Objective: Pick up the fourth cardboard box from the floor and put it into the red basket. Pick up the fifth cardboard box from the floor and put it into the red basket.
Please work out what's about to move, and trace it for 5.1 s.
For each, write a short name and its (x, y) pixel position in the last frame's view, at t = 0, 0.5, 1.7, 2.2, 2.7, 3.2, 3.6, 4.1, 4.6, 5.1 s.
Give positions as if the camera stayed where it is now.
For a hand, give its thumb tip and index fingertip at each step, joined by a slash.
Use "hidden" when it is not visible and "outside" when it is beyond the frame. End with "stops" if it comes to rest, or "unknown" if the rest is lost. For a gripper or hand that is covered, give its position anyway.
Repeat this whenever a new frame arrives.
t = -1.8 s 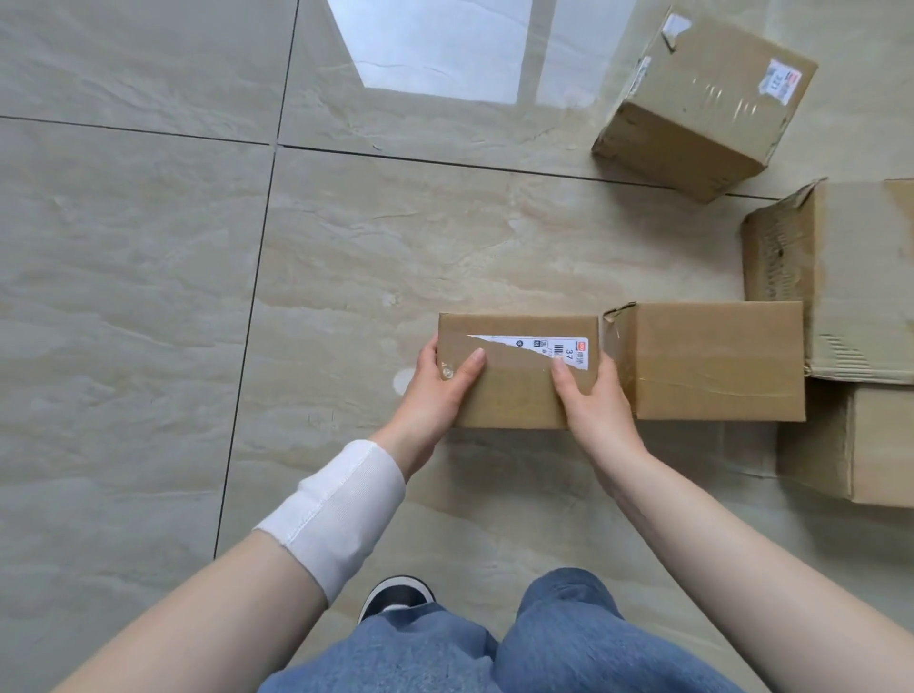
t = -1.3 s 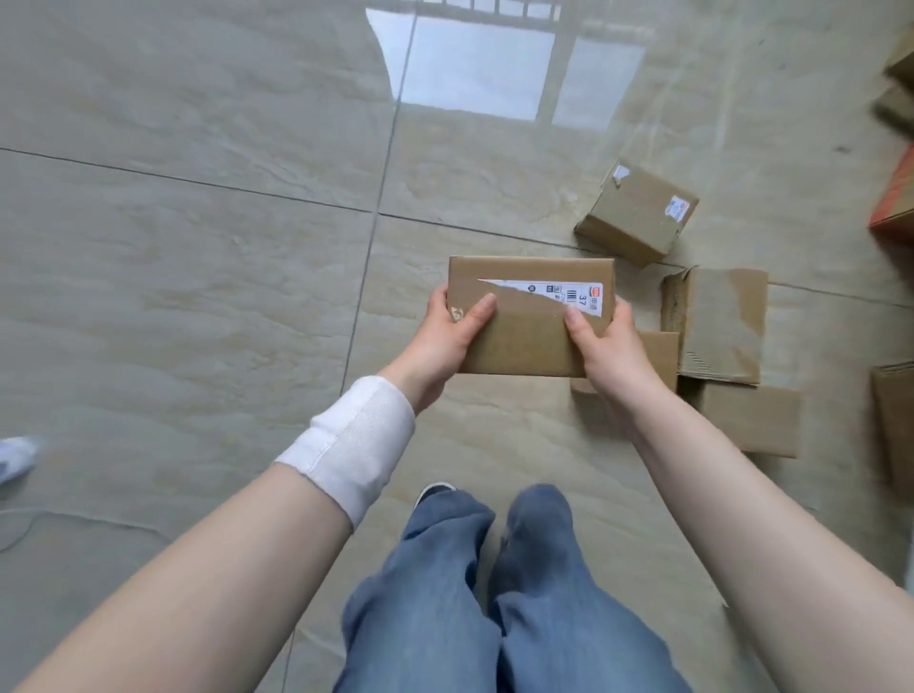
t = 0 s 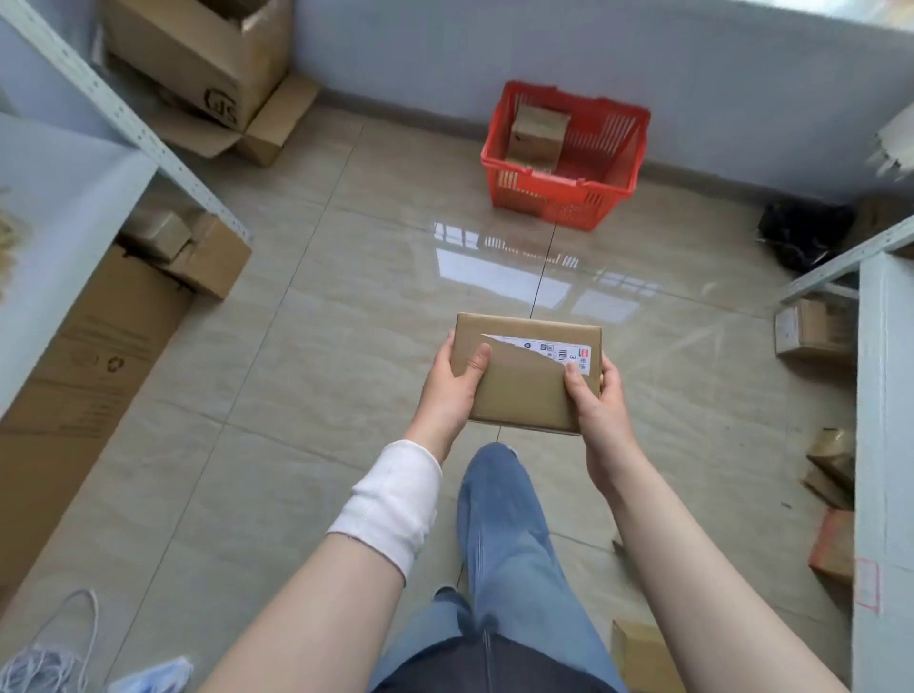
cardboard box with triangular torn label: (526, 372) (547, 129) (539, 139) (532, 162) (532, 151) (532, 151) (532, 151) (532, 151) (532, 151) hidden
left hand: (488, 343)/(469, 333) (503, 95)/(491, 120) (528, 126)/(514, 131) (521, 149)/(508, 151) (528, 109)/(509, 111) (589, 6)/(569, 18) (616, 4)/(602, 18) (715, 224)/(712, 229) (737, 667)/(736, 643) outside
right hand: (566, 363)/(586, 346) (580, 115)/(600, 122) (553, 136)/(558, 142) (545, 161)/(552, 164) (564, 115)/(579, 136) (619, 8)/(625, 41) (647, 15)/(649, 47) (744, 256)/(729, 285) outside outside

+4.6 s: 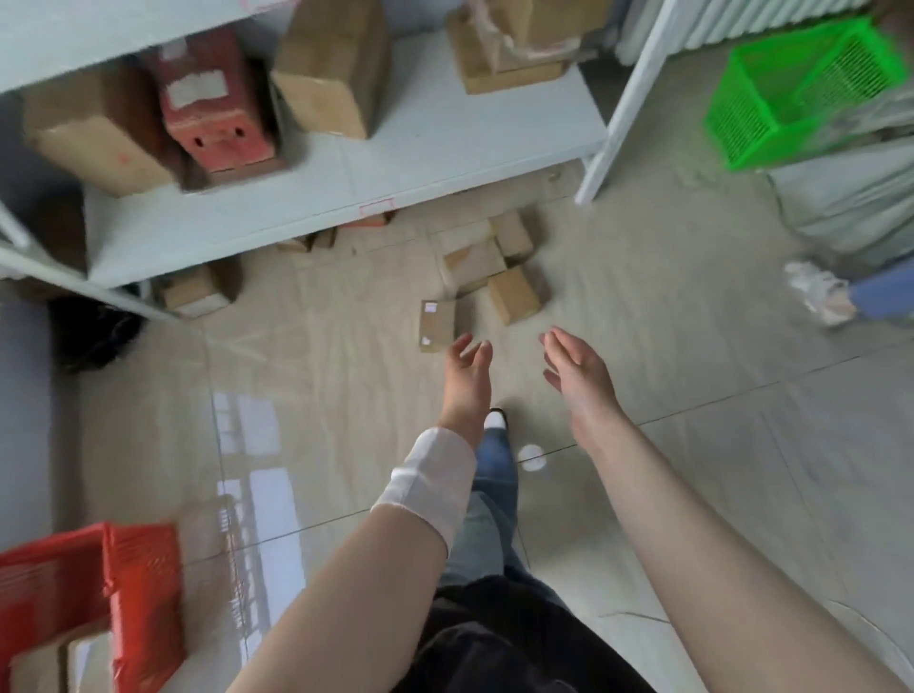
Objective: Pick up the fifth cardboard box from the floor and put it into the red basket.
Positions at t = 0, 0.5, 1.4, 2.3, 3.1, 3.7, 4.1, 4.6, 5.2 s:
plain brown taped cardboard box: (514, 294) (514, 294) (514, 294) (514, 294) (517, 300) (526, 291) (532, 263) (461, 385) (149, 558)
left hand: (488, 345)/(474, 337) (612, 182)/(589, 190) (591, 97)/(569, 118) (563, 269)/(555, 287) (521, 316)/(516, 336) (524, 308)/(520, 323) (532, 293)/(524, 304) (466, 439)/(456, 441) (106, 637)/(146, 612)
right hand: (546, 335)/(546, 327) (678, 164)/(669, 169) (643, 24)/(625, 37) (558, 204)/(547, 207) (517, 282)/(511, 277) (515, 272)/(509, 274) (519, 239)/(515, 245) (434, 347)/(429, 349) (102, 519)/(118, 500)

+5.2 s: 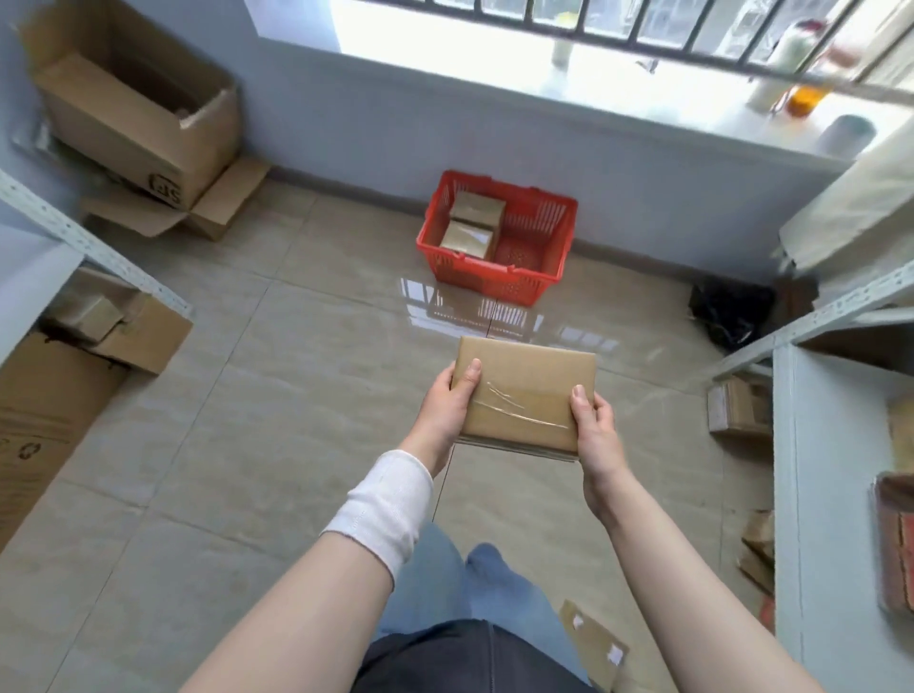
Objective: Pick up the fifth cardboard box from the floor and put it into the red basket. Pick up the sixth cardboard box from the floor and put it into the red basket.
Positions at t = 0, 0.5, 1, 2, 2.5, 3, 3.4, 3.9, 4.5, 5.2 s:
plain brown taped cardboard box: (524, 396) (526, 164) (564, 138) (526, 240) stops
left hand: (486, 361)/(486, 370) (498, 158)/(489, 173) (539, 151)/(526, 163) (514, 241)/(502, 244) (518, 235)/(513, 254) (535, 152)/(525, 158) (535, 136)/(529, 149) (639, 252)/(635, 258) outside outside
right hand: (575, 386)/(581, 383) (566, 180)/(569, 199) (590, 150)/(594, 166) (539, 244)/(544, 250) (540, 238)/(550, 250) (563, 145)/(565, 166) (595, 129)/(593, 155) (671, 274)/(666, 297) outside outside

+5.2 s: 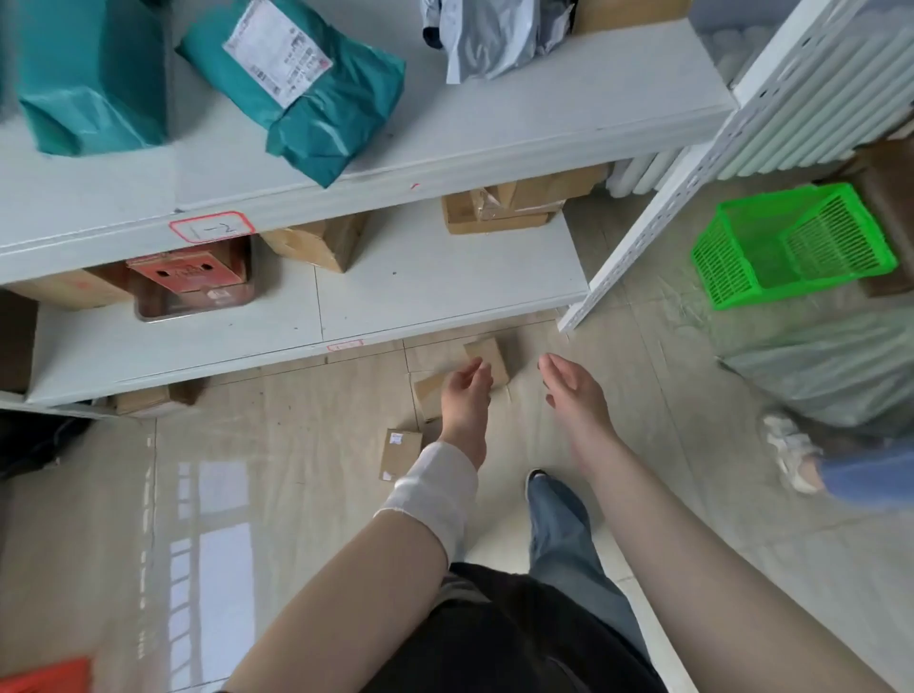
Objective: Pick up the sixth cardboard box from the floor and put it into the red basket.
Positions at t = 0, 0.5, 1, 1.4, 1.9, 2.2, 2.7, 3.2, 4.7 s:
cardboard box with two small white stickers: (401, 454) (401, 454) (401, 454) (401, 454) (404, 454) (406, 452) (387, 472) (296, 591) outside
left hand: (486, 367)/(481, 361) (456, 393)/(446, 393) (385, 526)/(381, 527) (403, 509)/(400, 519) (389, 469)/(384, 486) (392, 470)/(387, 471) (368, 500)/(365, 499) (268, 659)/(275, 637) outside
right hand: (541, 355)/(541, 352) (503, 348)/(498, 344) (422, 406)/(425, 397) (419, 417)/(421, 402) (393, 433)/(395, 417) (395, 432)/(395, 433) (369, 451)/(371, 445) (267, 563)/(270, 537) outside

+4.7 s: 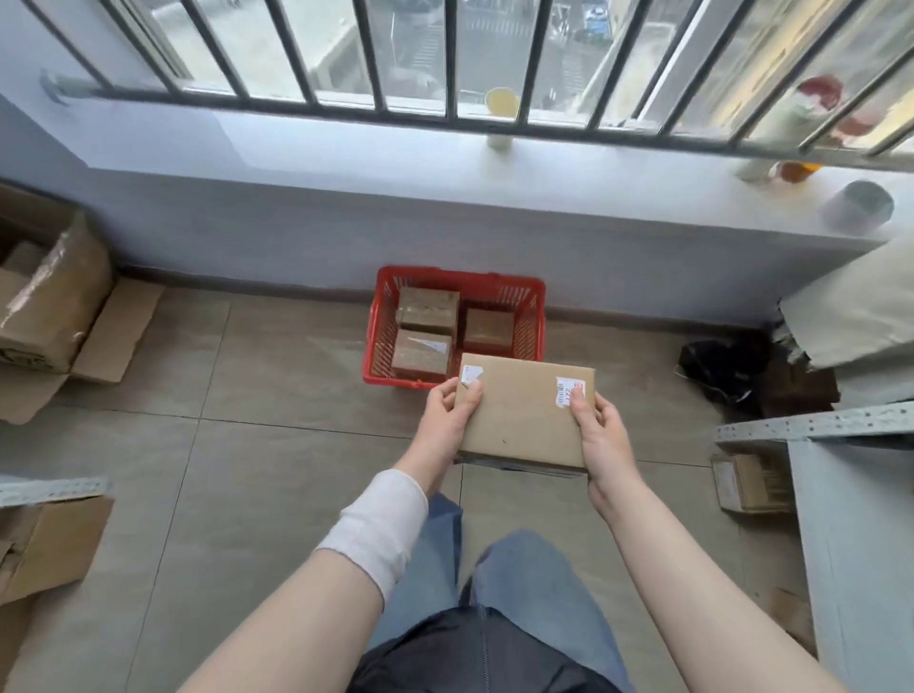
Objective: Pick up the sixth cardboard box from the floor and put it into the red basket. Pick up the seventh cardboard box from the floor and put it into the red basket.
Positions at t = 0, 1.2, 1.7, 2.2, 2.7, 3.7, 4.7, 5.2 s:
cardboard box with two small white stickers: (524, 412) (495, 317) stops
left hand: (479, 382)/(463, 377) (477, 303)/(468, 303) (478, 303)/(470, 301) (479, 303)/(470, 301) (488, 294)/(472, 295) (574, 395)/(565, 389) outside outside
right hand: (570, 387)/(576, 387) (513, 306)/(516, 311) (513, 307)/(515, 308) (513, 307)/(515, 309) (519, 300)/(527, 307) (607, 434)/(607, 435) outside outside

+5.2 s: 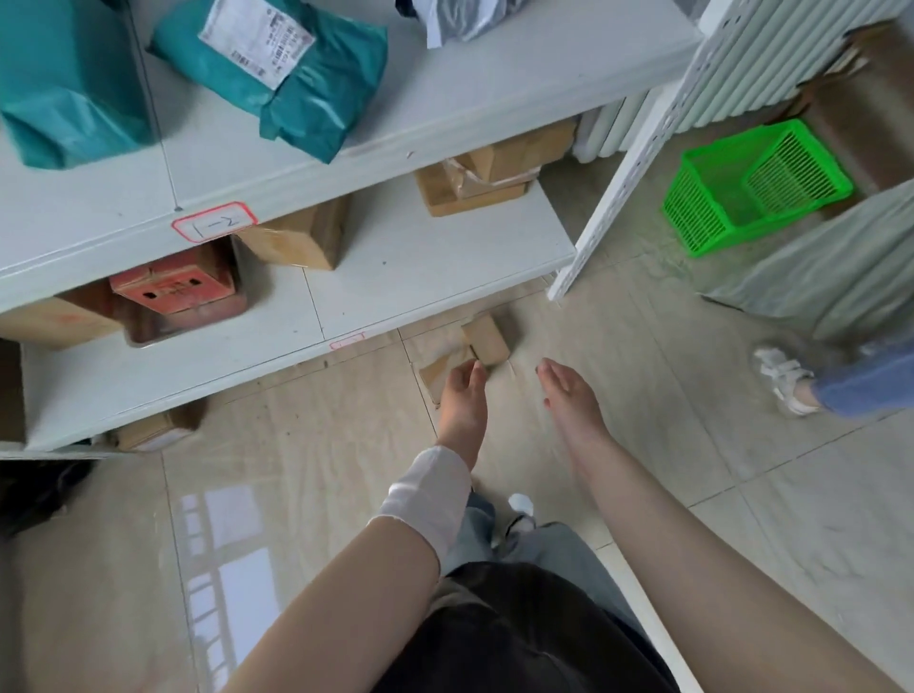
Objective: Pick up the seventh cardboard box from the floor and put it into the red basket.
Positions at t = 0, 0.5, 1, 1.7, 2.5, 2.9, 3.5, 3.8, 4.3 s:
worn cardboard box with peeled surface: (440, 374) (440, 374) (440, 374) (453, 375) (423, 387) (344, 488) outside outside outside
left hand: (478, 362)/(477, 361) (451, 342)/(446, 349) (432, 381)/(416, 387) (431, 385)/(432, 384) (388, 420)/(393, 419) (302, 555)/(317, 542) outside outside outside
right hand: (543, 360)/(540, 355) (536, 316)/(536, 318) (489, 364)/(495, 370) (473, 370)/(476, 374) (451, 360)/(467, 371) (369, 452)/(381, 444) outside outside outside

